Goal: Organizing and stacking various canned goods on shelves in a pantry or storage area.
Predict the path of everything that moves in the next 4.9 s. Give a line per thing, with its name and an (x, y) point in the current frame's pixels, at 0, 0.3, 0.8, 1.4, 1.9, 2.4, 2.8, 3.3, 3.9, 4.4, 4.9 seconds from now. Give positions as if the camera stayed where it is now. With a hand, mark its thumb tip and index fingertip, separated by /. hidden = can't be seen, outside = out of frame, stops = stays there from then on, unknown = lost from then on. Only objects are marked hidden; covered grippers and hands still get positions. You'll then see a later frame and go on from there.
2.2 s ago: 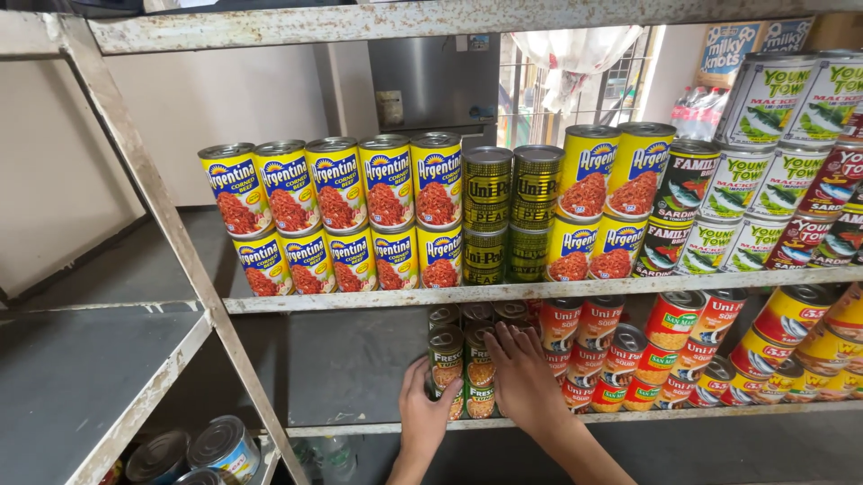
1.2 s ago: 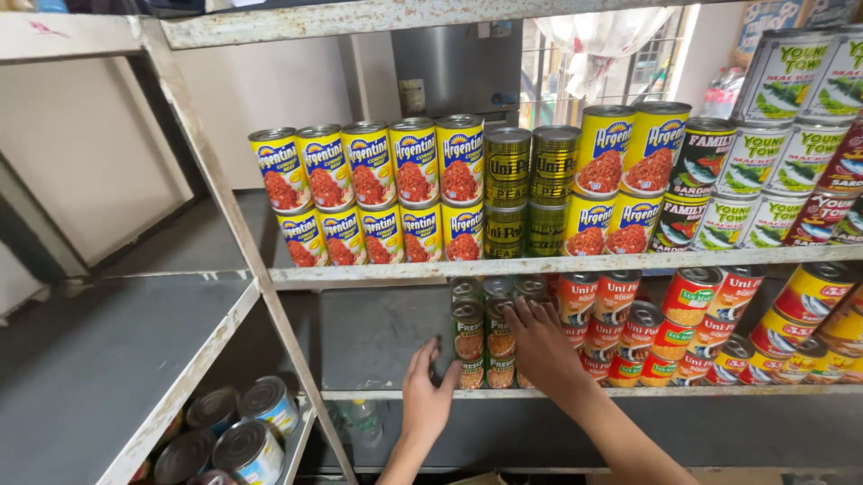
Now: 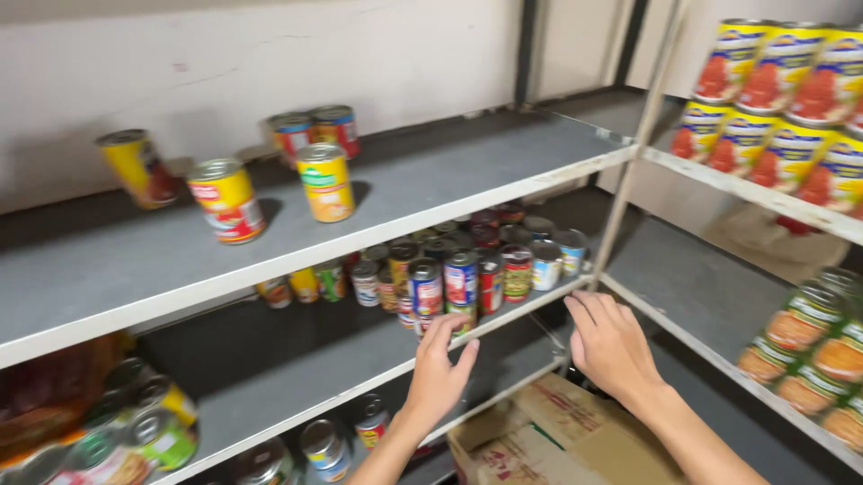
green Fresca tuna can: (330, 280) (330, 280) (330, 280) (330, 280) (330, 280) (324, 291) (329, 298) (330, 307) (338, 313) (336, 347) (434, 376)
left hand: (474, 343)/(466, 319) (376, 360)/(368, 339) (326, 338)/(315, 319) (324, 324)/(310, 300) (323, 327)/(307, 297) (319, 331)/(303, 298) (322, 330)/(298, 296) (314, 328)/(314, 293) (308, 322)/(305, 301) (302, 341)/(304, 324) (429, 393)/(416, 348)
right hand: (581, 332)/(571, 300) (448, 366)/(435, 340) (336, 360)/(329, 347) (336, 337)/(332, 323) (341, 334)/(331, 305) (341, 319)/(322, 280) (333, 318)/(333, 294) (323, 326)/(329, 306) (324, 302)/(344, 283) (352, 308)/(343, 313) (449, 344)/(434, 330)

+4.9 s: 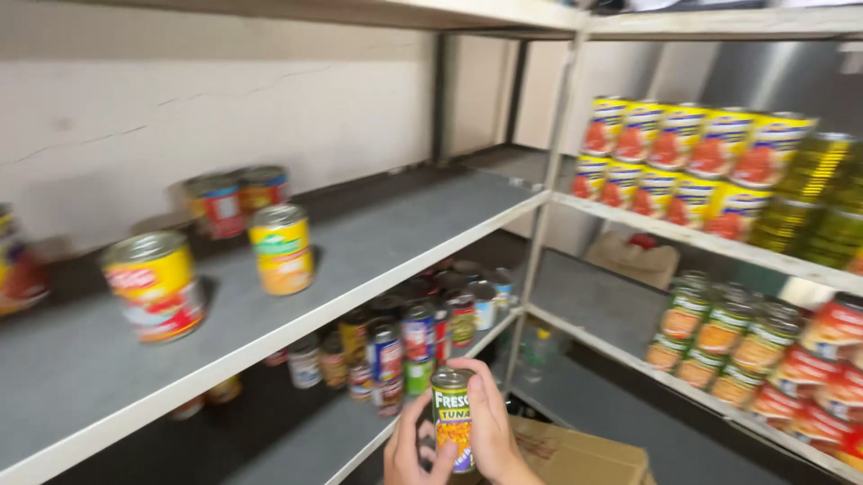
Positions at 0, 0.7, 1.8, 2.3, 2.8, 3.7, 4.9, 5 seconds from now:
green Fresca tuna can: (453, 418) (733, 363) (673, 271) (661, 262) (637, 267) (624, 322) (622, 323) (639, 328)
left hand: (451, 438)/(425, 393) (772, 388)/(729, 329) (693, 277)/(670, 249) (681, 261)/(658, 237) (654, 270)/(633, 245) (633, 322)/(631, 299) (624, 336)/(624, 304) (626, 340)/(616, 304)
right hand: (476, 377)/(451, 368) (780, 356)/(767, 334) (806, 376)/(799, 364) (804, 412)/(800, 398) (782, 416)/(784, 404) (734, 400)/(735, 389) stops

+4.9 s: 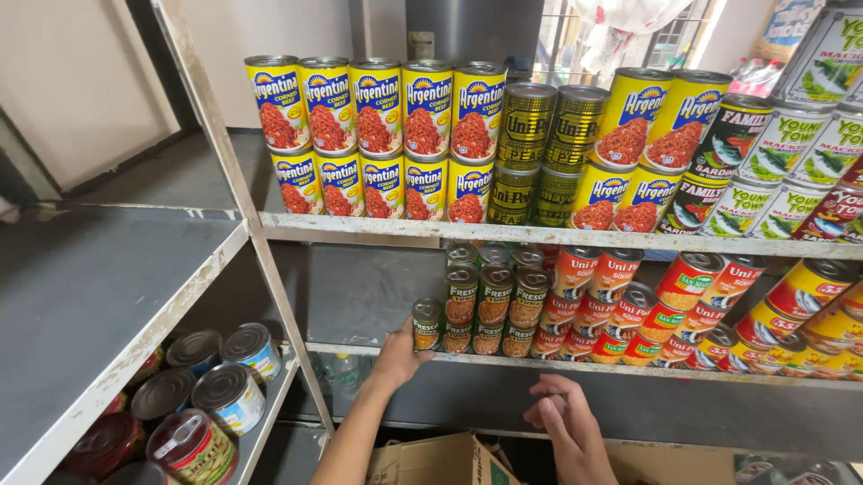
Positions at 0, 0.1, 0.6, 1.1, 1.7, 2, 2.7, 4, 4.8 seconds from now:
green Fresca tuna can: (426, 325) (451, 324) stops
left hand: (431, 354)/(420, 312) (434, 358)/(412, 317) (435, 393)/(401, 352) outside outside outside outside outside outside
right hand: (546, 403)/(543, 381) (550, 403)/(545, 379) (540, 421)/(527, 395) outside outside outside outside outside outside

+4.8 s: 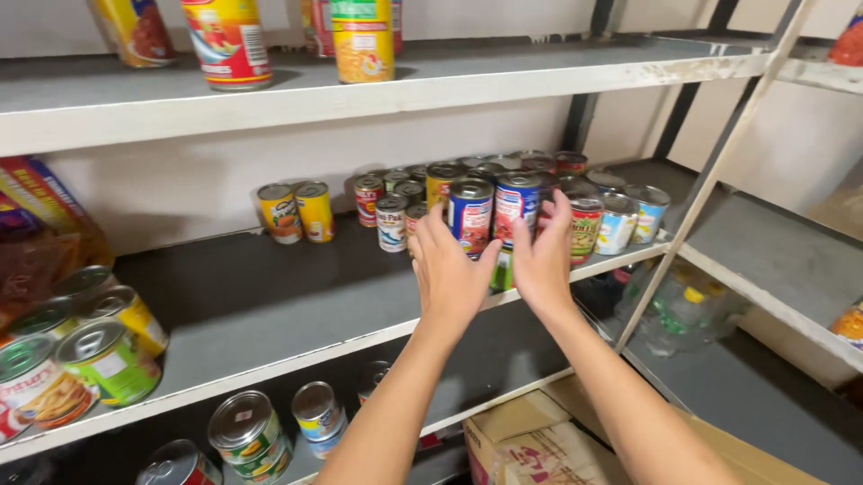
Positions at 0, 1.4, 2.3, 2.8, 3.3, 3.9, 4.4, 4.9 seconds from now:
blue Purefoods corned beef can: (471, 216) (663, 212) outside outside outside outside outside outside
blue Purefoods corned beef can: (516, 209) outside hidden hidden hidden outside outside outside
left hand: (498, 246)/(437, 205) (725, 206)/(668, 162) outside outside outside outside outside outside
right hand: (519, 221)/(560, 193) outside unknown

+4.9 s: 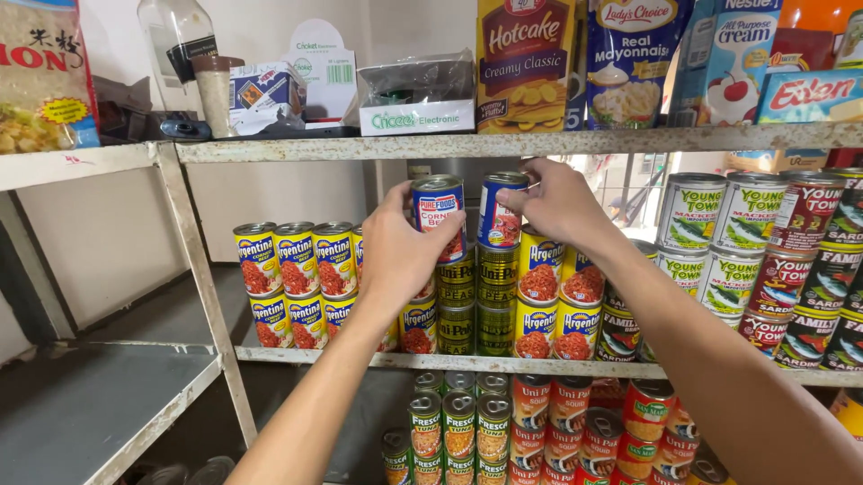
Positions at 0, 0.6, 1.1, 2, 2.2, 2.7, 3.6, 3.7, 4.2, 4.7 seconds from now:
blue Purefoods corned beef can: (440, 220) (444, 208) (449, 212) (453, 208) (454, 209) (456, 210) (462, 206) (463, 207) stops
left hand: (459, 214)/(420, 186) (462, 203)/(425, 172) (467, 206)/(426, 169) (476, 246)/(415, 170) (475, 248)/(414, 171) (477, 256)/(419, 173) (481, 257)/(435, 169) (483, 261)/(429, 171) (467, 241)/(391, 171) (416, 365)/(368, 300)
right hand: (502, 197)/(519, 175) (489, 206)/(509, 178) (494, 209)/(507, 173) (496, 227)/(515, 169) (496, 236)/(521, 162) (498, 253)/(514, 162) (504, 251)/(516, 162) (502, 252)/(518, 161) (528, 229)/(544, 184) (499, 325)/(504, 318)

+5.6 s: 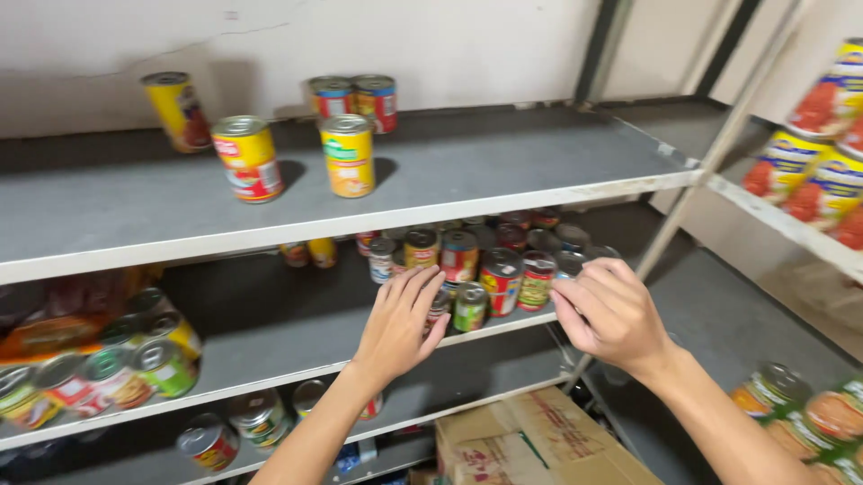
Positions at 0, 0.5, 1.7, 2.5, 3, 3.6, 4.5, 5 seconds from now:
small yellow Argentina can: (294, 255) (294, 255) hidden (288, 256) (273, 247) (276, 253) (270, 257) (286, 269)
small yellow Argentina can: (322, 252) (322, 252) (322, 252) (321, 254) (315, 242) (281, 238) (302, 248) (322, 275)
left hand: (445, 317)/(440, 272) (321, 333)/(310, 294) (303, 265)/(281, 246) (300, 271)/(278, 243) (293, 256)/(272, 238) (283, 248)/(269, 236) (256, 243)/(265, 239) (267, 252)/(285, 250)
right hand: (555, 293)/(558, 287) (412, 322)/(409, 313) (310, 281)/(311, 275) (314, 262)/(335, 228) (305, 250)/(327, 227) (286, 275)/(290, 240) (299, 254)/(306, 242) (314, 256)/(327, 246)

